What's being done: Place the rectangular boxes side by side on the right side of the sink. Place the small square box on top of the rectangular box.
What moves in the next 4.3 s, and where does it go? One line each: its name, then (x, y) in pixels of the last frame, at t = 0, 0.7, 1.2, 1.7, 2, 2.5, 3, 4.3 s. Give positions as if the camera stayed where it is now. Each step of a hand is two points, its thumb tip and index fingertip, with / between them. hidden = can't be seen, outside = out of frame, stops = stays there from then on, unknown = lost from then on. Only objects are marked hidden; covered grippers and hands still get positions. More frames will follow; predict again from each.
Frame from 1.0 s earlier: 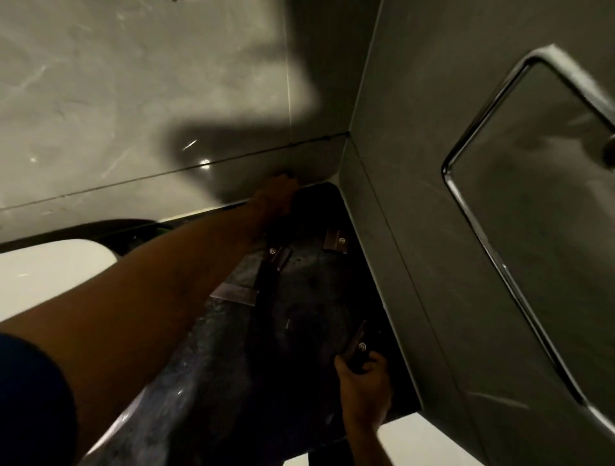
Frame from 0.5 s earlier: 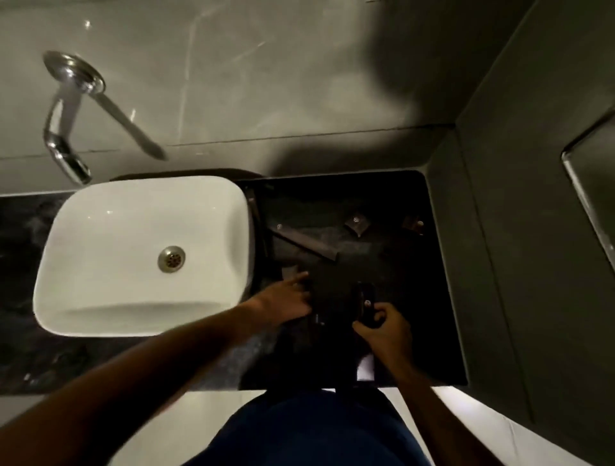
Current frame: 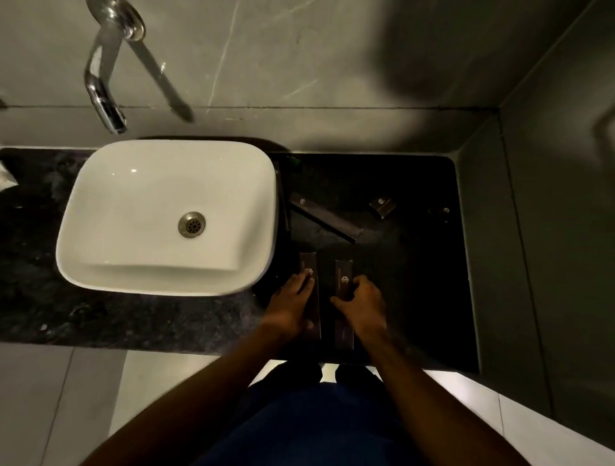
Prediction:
long brown rectangular box: (309, 293) (310, 306) stops
slim brown rectangular box: (326, 217) (321, 215) (359, 235) (407, 305) (407, 303) (410, 301) (411, 301) (413, 306)
slim brown rectangular box: (282, 192) (282, 192) (282, 192) (287, 190) (314, 189) (378, 293) (387, 293) (390, 303)
left hand: (307, 323)/(310, 276) (321, 227)/(289, 213) (310, 228)/(290, 218) (301, 221)/(293, 215) (335, 221)/(325, 213) (401, 334)/(382, 317) (395, 325)/(388, 304) (395, 229)/(376, 200)
right hand: (329, 302)/(346, 285) (347, 232)/(353, 222) (363, 265)/(371, 255) (399, 335)/(414, 325) (399, 331)/(415, 327) (406, 329)/(418, 311) (404, 327)/(416, 310) (438, 225)/(457, 219)

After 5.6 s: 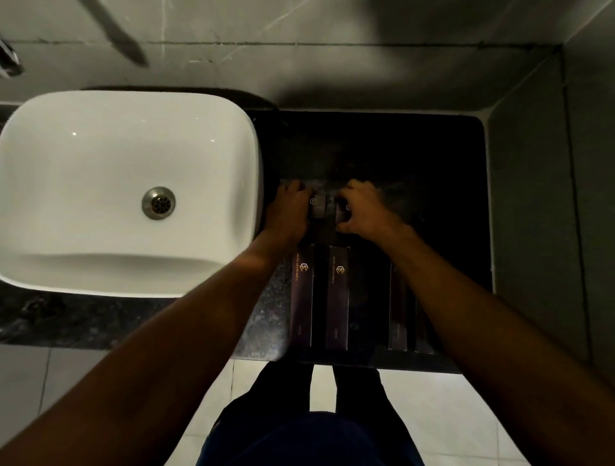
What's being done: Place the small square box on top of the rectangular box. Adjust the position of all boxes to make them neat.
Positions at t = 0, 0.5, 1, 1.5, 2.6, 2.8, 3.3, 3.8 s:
slim brown rectangular box: (423, 322) (423, 322) (423, 322) (423, 322) (423, 297) stops
slim brown rectangular box: (398, 307) (398, 307) (398, 307) (398, 307) (398, 292) (401, 293) stops
small dark bottle: (431, 219) (431, 219) (443, 215) (446, 221) (434, 221) (434, 221) hidden hidden
small dark green bottle: hidden hidden (330, 122) (421, 216) (415, 217) (415, 217) hidden hidden
right hand: (336, 231)/(339, 199) (440, 235)/(447, 207) (422, 222)/(431, 208) (425, 229)/(432, 215) (414, 301)/(432, 288) (416, 301)/(428, 291) (423, 293)/(436, 285) (325, 313)/(341, 280)

